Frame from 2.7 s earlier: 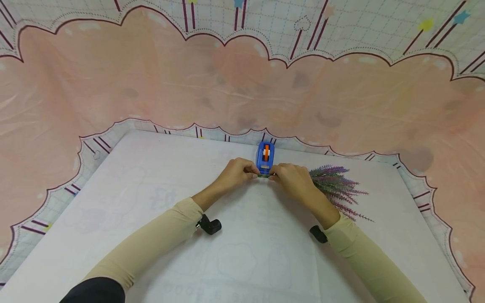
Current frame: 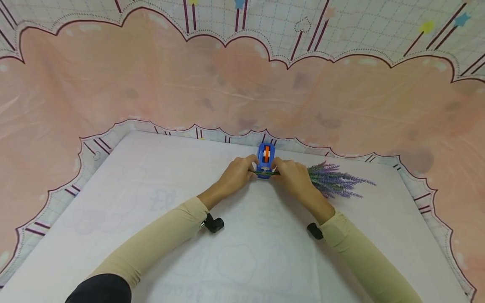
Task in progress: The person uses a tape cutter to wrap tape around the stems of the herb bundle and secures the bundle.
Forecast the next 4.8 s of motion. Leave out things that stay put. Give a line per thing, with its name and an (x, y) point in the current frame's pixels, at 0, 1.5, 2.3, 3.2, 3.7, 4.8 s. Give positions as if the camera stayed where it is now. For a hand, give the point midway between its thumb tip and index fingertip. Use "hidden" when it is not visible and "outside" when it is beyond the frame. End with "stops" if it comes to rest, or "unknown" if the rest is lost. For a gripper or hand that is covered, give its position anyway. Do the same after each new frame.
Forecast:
right hand: (266, 173) (264, 172) (264, 172) (263, 172) (264, 172) (268, 189)

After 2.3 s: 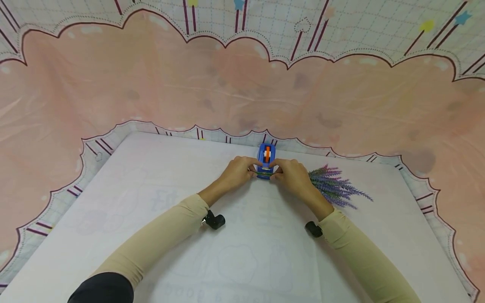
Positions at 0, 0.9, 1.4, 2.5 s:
right hand: (264, 172) (264, 172) (264, 172) (269, 189)

